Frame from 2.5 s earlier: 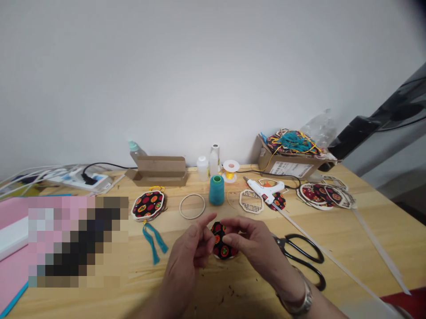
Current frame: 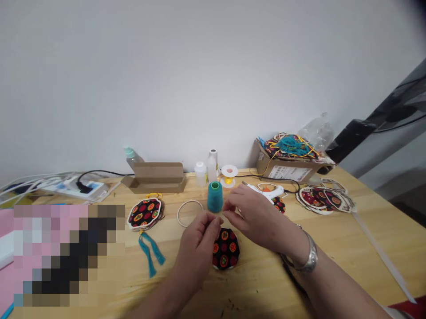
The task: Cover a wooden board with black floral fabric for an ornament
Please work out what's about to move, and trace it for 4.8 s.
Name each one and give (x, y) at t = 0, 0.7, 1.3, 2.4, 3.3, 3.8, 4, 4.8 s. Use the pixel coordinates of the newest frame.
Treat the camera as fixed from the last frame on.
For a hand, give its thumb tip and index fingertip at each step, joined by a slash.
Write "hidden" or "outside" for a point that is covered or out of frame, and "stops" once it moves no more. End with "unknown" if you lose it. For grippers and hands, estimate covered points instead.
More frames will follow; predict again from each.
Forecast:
thin dark sewing thread: (222, 214) (217, 193) (214, 198) (215, 211) (216, 209) (219, 209) (219, 210) (216, 204)
left hand: (221, 219)/(222, 230) (216, 196)/(216, 209) (209, 200)/(213, 204) (216, 214)/(218, 228) (217, 214)/(221, 225) (221, 215)/(224, 222) (222, 214)/(223, 222) (212, 211)/(215, 210)
right hand: (227, 210)/(228, 217) (218, 188)/(218, 200) (217, 200)/(218, 204) (215, 208)/(216, 214) (217, 207)/(217, 214) (220, 205)/(220, 212) (220, 205)/(220, 212) (219, 200)/(211, 199)

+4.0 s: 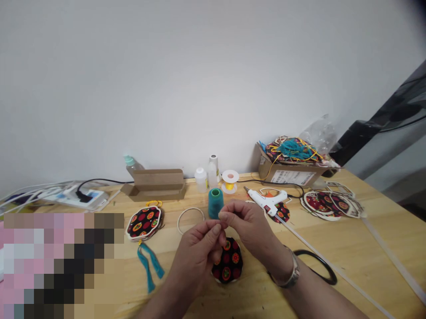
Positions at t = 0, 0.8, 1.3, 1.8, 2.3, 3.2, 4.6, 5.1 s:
thin dark sewing thread: (220, 220) (217, 214) (210, 221) (201, 213) (194, 207) (217, 171) (214, 220) (230, 211)
left hand: (223, 225)/(225, 233) (212, 221)/(216, 220) (209, 218)/(213, 217) (187, 206)/(189, 206) (178, 216)/(181, 221) (178, 218)/(179, 223) (216, 228)/(222, 234) (221, 232)/(229, 232)
right hand: (220, 215)/(221, 222) (220, 210)/(212, 208) (210, 226)/(200, 231) (215, 220)/(212, 225) (210, 196)/(206, 203) (264, 120)/(259, 124) (209, 221)/(212, 228) (237, 189)/(239, 205)

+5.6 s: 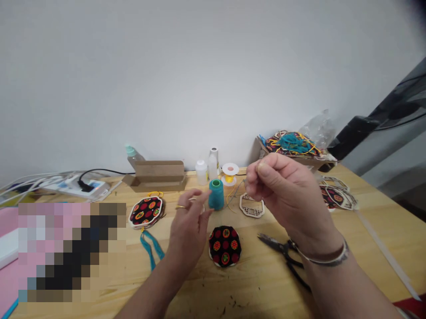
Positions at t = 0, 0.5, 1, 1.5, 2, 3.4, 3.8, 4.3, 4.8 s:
thin dark sewing thread: (238, 190) (218, 242) (216, 265) (209, 278) (208, 272) (210, 229) (206, 259) (216, 262) (214, 263)
left hand: (208, 207)/(211, 192) (219, 238)/(240, 258) (218, 240)/(222, 244) (211, 229)/(213, 230) (207, 222)/(211, 223) (195, 207)/(217, 212) (185, 203)/(207, 205) (173, 212)/(169, 200) (218, 258)/(232, 268)
right hand: (257, 166)/(260, 178) (225, 239)/(226, 248) outside unknown

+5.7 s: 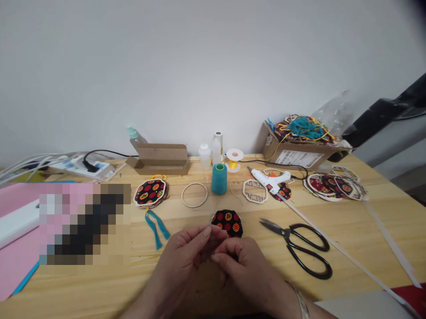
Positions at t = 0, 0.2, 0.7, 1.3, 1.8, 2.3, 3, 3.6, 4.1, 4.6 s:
black scissors: (296, 239) (296, 239) (296, 239) (296, 239) (296, 239) (296, 239) (289, 234) (273, 253) (258, 260) (248, 254)
thin dark sewing thread: (212, 248) (211, 249) (210, 250) (212, 225) (214, 204) (217, 176) (208, 220) (215, 224) (215, 228) (215, 235)
left hand: (215, 228)/(222, 230) (214, 226)/(221, 230) (212, 226)/(221, 234) (213, 226)/(220, 239) (208, 228)/(208, 236) (210, 230)/(210, 236) (209, 219)/(211, 225) (216, 226)/(218, 230) (216, 230)/(219, 237) (222, 235)/(227, 243)
right hand: (215, 255)/(218, 273) (215, 257)/(219, 275) (215, 262)/(216, 281) (224, 223)/(203, 202) (229, 176)/(222, 180) (235, 110)/(231, 111) (300, 245)/(289, 231) (274, 270)/(269, 262) (251, 287)/(265, 281) (239, 275)/(255, 275)

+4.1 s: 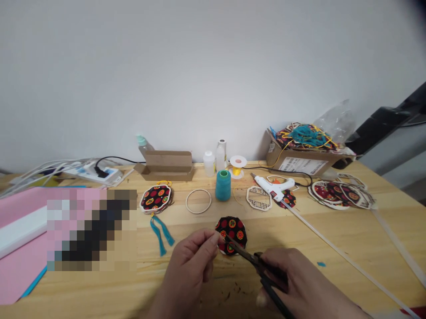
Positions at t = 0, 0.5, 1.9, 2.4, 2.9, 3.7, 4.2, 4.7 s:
black scissors: (264, 268) (253, 261) (309, 253) stops
thin dark sewing thread: (220, 235) (220, 241) (224, 244) (223, 239) (228, 245) (220, 240) (220, 239) (218, 235)
left hand: (221, 236)/(224, 244) (226, 241)/(232, 250) (201, 224)/(225, 220) (217, 236)/(232, 230) (229, 248)/(233, 258) (219, 239)/(221, 248) (220, 240)/(222, 251) (220, 234)/(224, 242)
right hand: (257, 297)/(271, 292) (244, 284)/(260, 286) (230, 247)/(227, 234) (229, 238)/(235, 251) (228, 239)/(232, 249) (250, 237)/(249, 243) (249, 235)/(248, 243) (255, 227)/(256, 236)

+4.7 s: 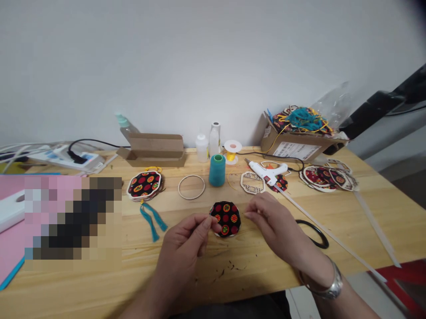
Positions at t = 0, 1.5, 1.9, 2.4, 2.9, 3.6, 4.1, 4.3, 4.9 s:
thin dark sewing thread: (212, 220) (223, 214) stops
sewing needle: (245, 213) (227, 218) (232, 211) (235, 209) (235, 209) (225, 217) (228, 212) stops
left hand: (214, 219)/(218, 226) (220, 215)/(226, 215) (222, 220)/(231, 217) (224, 219)/(232, 219) (224, 220)/(232, 218) (224, 217)/(225, 228) (224, 218)/(226, 228) (224, 217)/(228, 218) (226, 219)/(228, 232)
right hand: (249, 210)/(249, 219) (228, 218)/(228, 231) (234, 210)/(236, 221) (238, 207)/(240, 218) (238, 207)/(238, 217) (225, 219)/(225, 222) (229, 213)/(229, 219) (227, 216)/(229, 222) (228, 213)/(230, 222)

